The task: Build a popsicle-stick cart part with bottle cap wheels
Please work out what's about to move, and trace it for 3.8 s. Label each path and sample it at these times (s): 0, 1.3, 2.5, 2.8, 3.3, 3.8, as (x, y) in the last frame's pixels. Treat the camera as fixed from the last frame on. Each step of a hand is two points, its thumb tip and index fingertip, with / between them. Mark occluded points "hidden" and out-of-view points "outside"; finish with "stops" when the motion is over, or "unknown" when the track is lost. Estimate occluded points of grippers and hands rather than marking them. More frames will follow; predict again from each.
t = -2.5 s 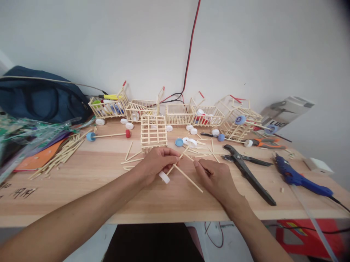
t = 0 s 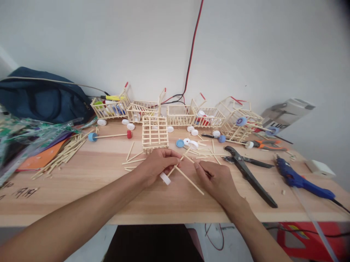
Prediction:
wooden stick axle assembly with white bottle cap wheels: (176, 166) (175, 166) (176, 170) (176, 172) stops
left hand: (181, 161)/(182, 160) (182, 161)/(182, 160) (185, 165)/(187, 163) (184, 169)/(187, 169) stops
right hand: (197, 165)/(207, 180) (197, 165)/(208, 179) (202, 179)/(200, 160) (197, 175)/(190, 165) stops

